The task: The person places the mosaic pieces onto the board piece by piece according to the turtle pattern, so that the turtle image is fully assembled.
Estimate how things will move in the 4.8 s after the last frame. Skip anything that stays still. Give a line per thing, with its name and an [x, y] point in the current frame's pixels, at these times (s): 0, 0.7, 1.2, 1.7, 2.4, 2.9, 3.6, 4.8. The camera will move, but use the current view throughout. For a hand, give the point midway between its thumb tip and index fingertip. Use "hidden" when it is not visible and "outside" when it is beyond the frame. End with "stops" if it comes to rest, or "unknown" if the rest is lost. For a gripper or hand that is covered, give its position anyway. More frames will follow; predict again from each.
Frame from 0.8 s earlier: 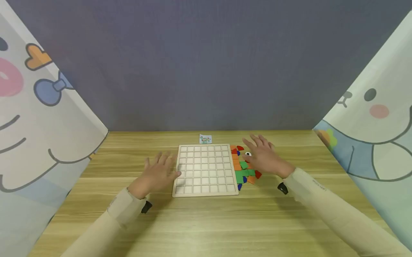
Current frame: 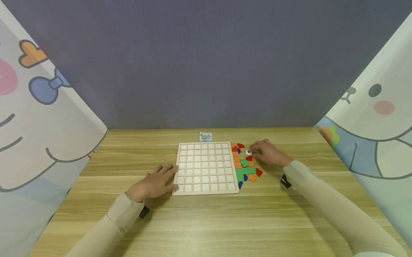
white eye tile: [248, 152] [249, 148] [249, 148] [249, 147] [249, 148] [249, 147] [229, 145] [191, 155]
right hand: [252, 155] [252, 152] [251, 151] [250, 150] [250, 150] [249, 150] [230, 148] [189, 157]

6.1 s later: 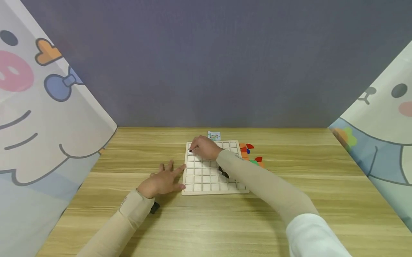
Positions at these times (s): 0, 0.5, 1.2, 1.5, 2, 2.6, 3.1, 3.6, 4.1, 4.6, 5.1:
green square tile: [254, 164] [254, 164] [254, 164] [254, 164] [254, 164] [254, 165] [254, 165] [251, 160] [234, 153] [213, 154] [200, 156]
right hand: [189, 153] [210, 142] [242, 145] [251, 153] [256, 167] [256, 168] [256, 168] [252, 163] [235, 157] [213, 158] [198, 161]

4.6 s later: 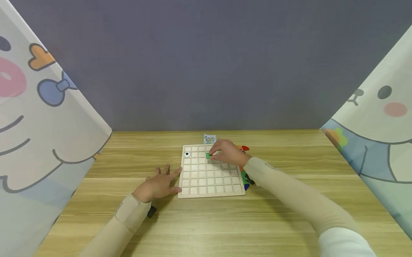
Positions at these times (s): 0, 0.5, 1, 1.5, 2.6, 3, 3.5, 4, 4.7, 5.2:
green square tile: [209, 156] [196, 158] [186, 161] stops
red quarter-circle tile: [245, 148] [245, 148] [245, 148] [245, 148] [245, 148] [245, 148] [246, 148] [248, 148] [247, 147] [223, 147]
right hand: [209, 160] [195, 163] [185, 166] [185, 166] [220, 153] [245, 151] [249, 152] [250, 151] [248, 150] [223, 150]

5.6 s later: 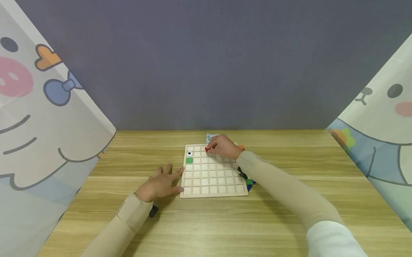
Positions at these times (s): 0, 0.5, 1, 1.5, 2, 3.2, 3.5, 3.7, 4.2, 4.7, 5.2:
red quarter-circle tile: [207, 149] [197, 154] stops
green square tile: [252, 166] [252, 166] [252, 166] [252, 166] [252, 166] [253, 166] [252, 163] [252, 162] [250, 157] [226, 156] [200, 161]
right hand: [207, 153] [194, 158] [194, 157] [198, 153] [229, 149] [254, 166] [252, 162] [252, 162] [252, 160] [227, 160] [200, 165]

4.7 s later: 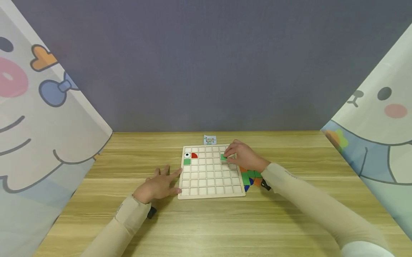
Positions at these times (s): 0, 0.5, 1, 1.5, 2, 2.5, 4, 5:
green square tile: [224, 157] [198, 162] [193, 161] stops
green square tile: [251, 173] hidden hidden hidden hidden hidden [251, 174] [246, 163]
right hand: [225, 161] [198, 166] [193, 165] [193, 165] [193, 166] [212, 161] [254, 175] [247, 168]

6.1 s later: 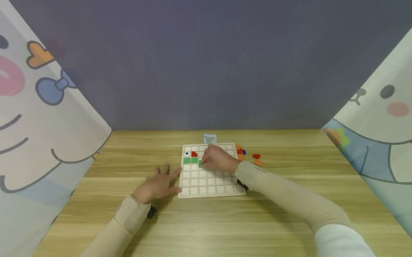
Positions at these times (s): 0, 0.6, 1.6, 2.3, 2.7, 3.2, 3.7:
right hand: [201, 169] [192, 173] [220, 164] [251, 161] [259, 160] stops

